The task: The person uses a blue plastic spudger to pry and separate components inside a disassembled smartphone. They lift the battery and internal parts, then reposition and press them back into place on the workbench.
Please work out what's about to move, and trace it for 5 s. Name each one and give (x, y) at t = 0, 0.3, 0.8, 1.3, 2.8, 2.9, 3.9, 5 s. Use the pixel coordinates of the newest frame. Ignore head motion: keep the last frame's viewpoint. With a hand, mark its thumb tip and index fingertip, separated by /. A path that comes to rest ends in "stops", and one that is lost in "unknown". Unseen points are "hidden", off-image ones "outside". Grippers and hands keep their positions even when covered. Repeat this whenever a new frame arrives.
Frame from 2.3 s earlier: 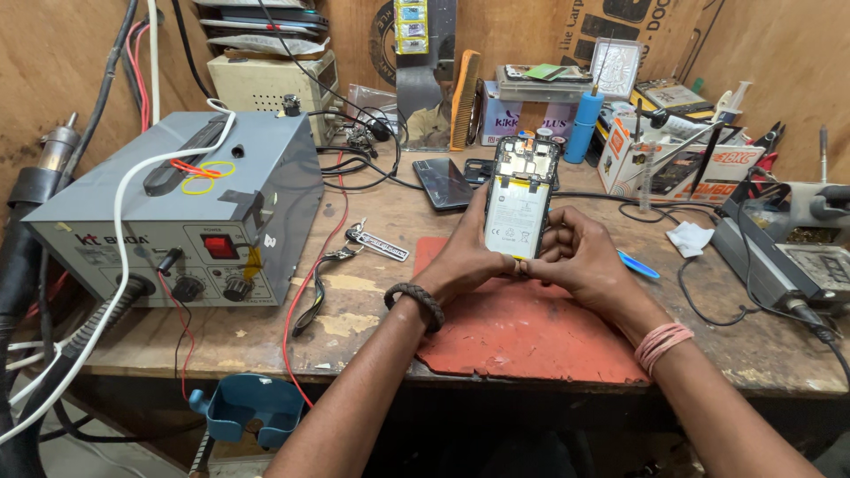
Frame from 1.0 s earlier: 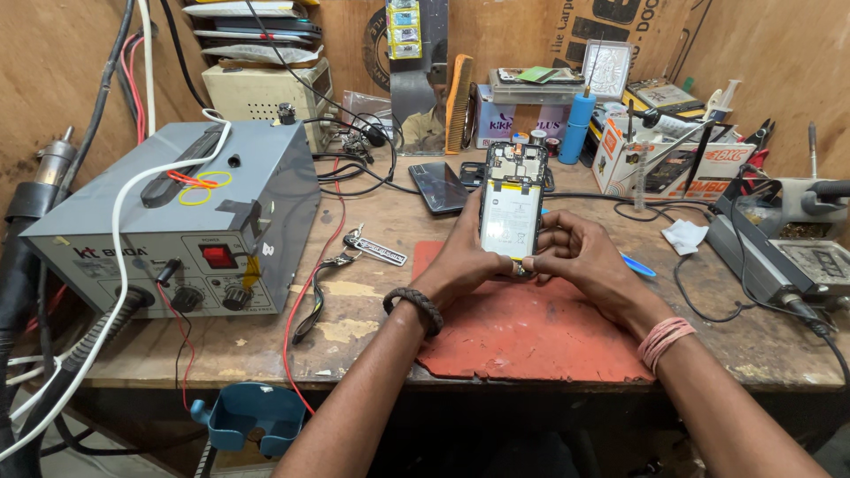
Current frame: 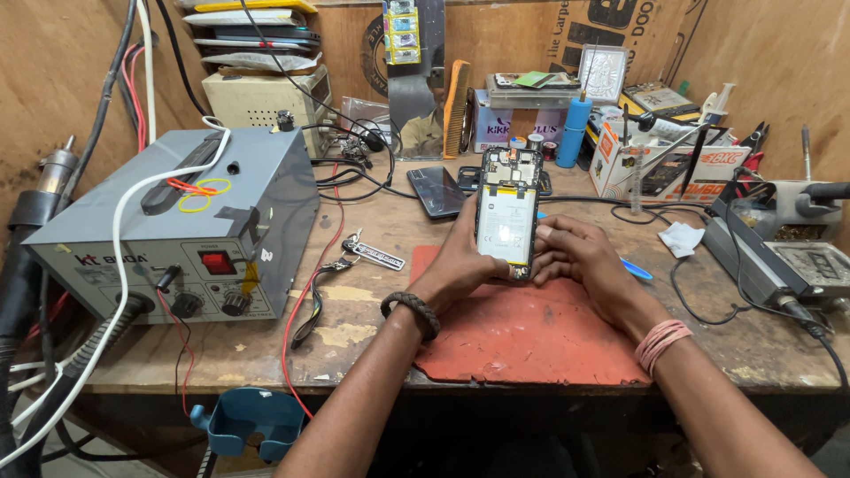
right hand: (545, 230)/(528, 236) (535, 241)/(524, 232) (530, 256)/(523, 228) (529, 256)/(523, 229) (529, 262)/(526, 235) stops

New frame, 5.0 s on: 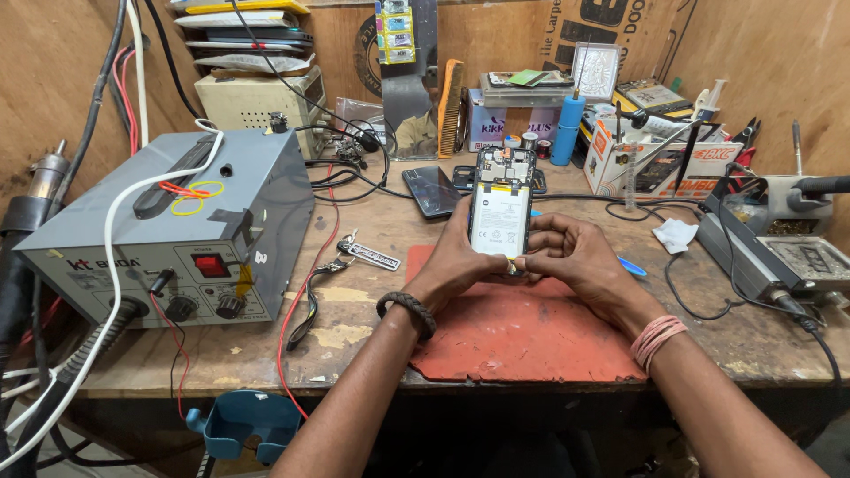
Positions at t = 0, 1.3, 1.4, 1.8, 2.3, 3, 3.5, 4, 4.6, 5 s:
right hand: (521, 263)/(518, 234) (519, 263)/(516, 232) (519, 264)/(516, 233) (520, 265)/(515, 231) (516, 261)/(519, 229) (518, 262)/(517, 230) (539, 232)/(521, 225) (526, 259)/(517, 225) (521, 262)/(516, 229) (519, 265)/(516, 233)

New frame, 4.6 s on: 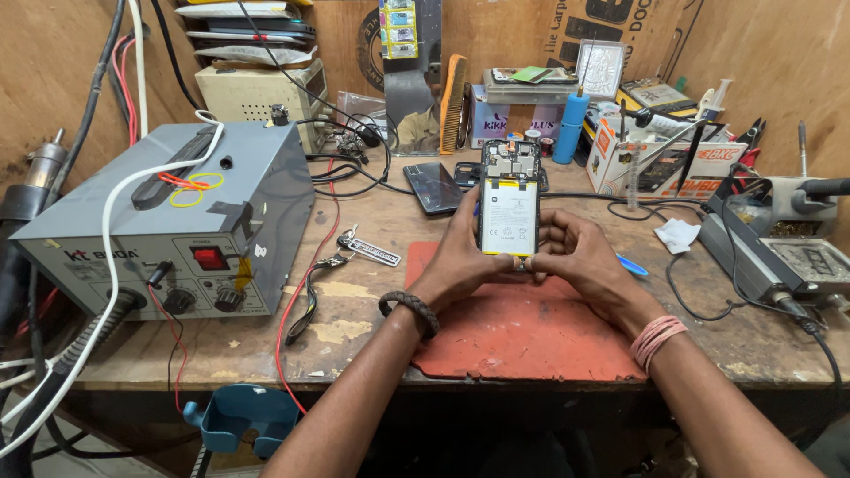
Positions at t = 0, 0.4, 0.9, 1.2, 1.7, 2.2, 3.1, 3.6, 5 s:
left hand: (512, 261)/(492, 181) (517, 264)/(495, 182) (507, 263)/(491, 182) (512, 264)/(490, 186) (508, 263)/(495, 182) (511, 264)/(491, 187) (510, 264)/(491, 190) (508, 267)/(491, 199) (501, 265)/(490, 200)
right hand: (525, 261)/(521, 228) (524, 264)/(521, 232) (522, 263)/(518, 229) (522, 263)/(517, 228) (525, 265)/(520, 235) (528, 266)/(517, 232) (540, 248)/(521, 231) (535, 236)/(520, 226) (531, 258)/(524, 224)

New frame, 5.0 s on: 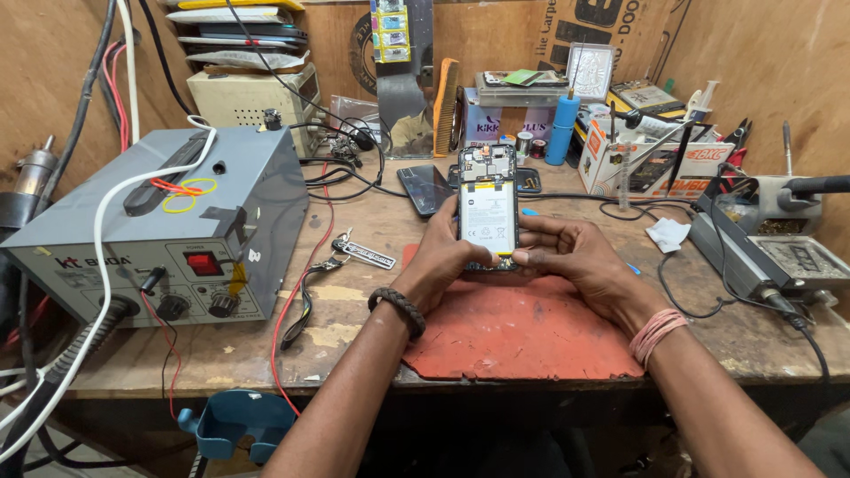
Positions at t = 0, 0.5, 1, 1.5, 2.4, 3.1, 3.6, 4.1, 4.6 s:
disassembled smartphone with white battery: (487, 208) (488, 211) (488, 212) (488, 210) (488, 212) (486, 215) (511, 248) (505, 224) (519, 214)
left hand: (491, 264)/(478, 199) (511, 250)/(480, 195) (502, 250)/(480, 198) (501, 251)/(481, 199) (499, 246)/(480, 198) (478, 228)/(477, 202) (429, 181)/(452, 194) (422, 208)/(430, 205) (448, 261)/(443, 256)
right hand: (521, 257)/(513, 223) (518, 263)/(511, 228) (523, 245)/(513, 226) (520, 261)/(512, 224) (518, 259)/(510, 226) (516, 263)/(509, 229) (563, 220)/(538, 222) (557, 225)/(539, 208) (569, 217)/(560, 198)

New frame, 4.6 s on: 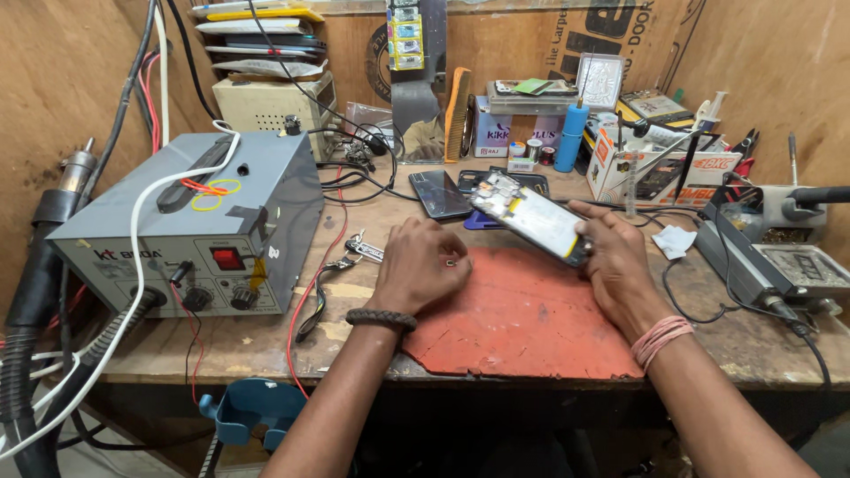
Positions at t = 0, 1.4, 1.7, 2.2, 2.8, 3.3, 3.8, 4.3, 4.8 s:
disassembled smartphone with white battery: (530, 218) (518, 243) (518, 241) (520, 243) (530, 247) stops
left hand: (461, 262)/(455, 257) (454, 261)/(447, 262) (454, 255)/(449, 256) (463, 264)/(459, 263) (472, 261)/(466, 263) (463, 234)/(458, 247) (456, 265)/(447, 263) stops
right hand: (579, 221)/(571, 203) (538, 251)/(550, 214) (546, 248)/(557, 208) (541, 252)/(548, 216) (560, 241)/(558, 217) (561, 244)/(556, 225) (561, 243)/(557, 223) (563, 240)/(556, 223) (610, 201)/(558, 213)

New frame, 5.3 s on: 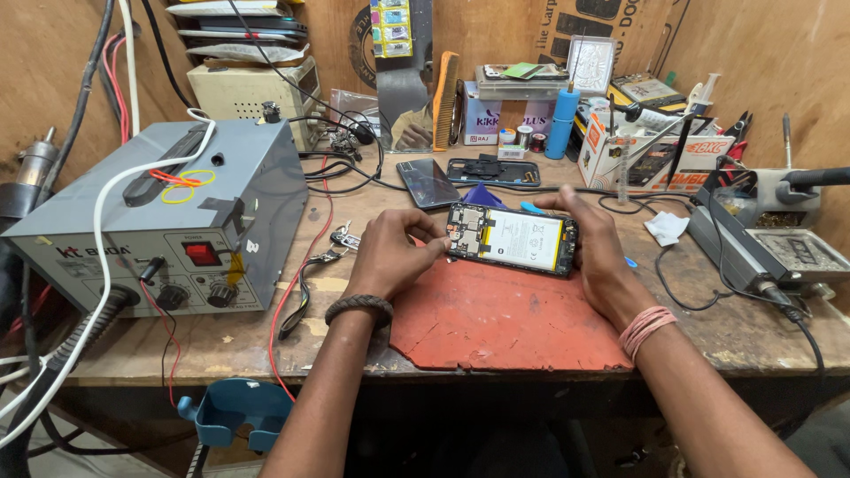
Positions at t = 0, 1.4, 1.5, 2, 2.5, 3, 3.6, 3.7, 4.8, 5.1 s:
disassembled smartphone with white battery: (511, 239) (513, 239) (513, 240) (513, 240) (507, 238) (509, 240) (510, 240) (510, 239) (498, 222) (501, 222)
left hand: (442, 244)/(435, 240) (446, 244)/(450, 235) (446, 244)/(449, 237) (448, 244)/(448, 238) (441, 246)/(435, 225) (435, 250)/(449, 244) (444, 253)/(443, 244) (447, 248)/(440, 237) (433, 225)/(438, 209) (432, 230)/(436, 212)
right hand: (573, 184)/(536, 205) (601, 179)/(541, 205) (602, 180)/(540, 205) (552, 203)/(536, 208) (539, 229)/(532, 206) (537, 230)/(532, 206) (538, 232)/(535, 208) (539, 228)/(535, 207) (528, 222)/(524, 200) (530, 223)/(523, 199)

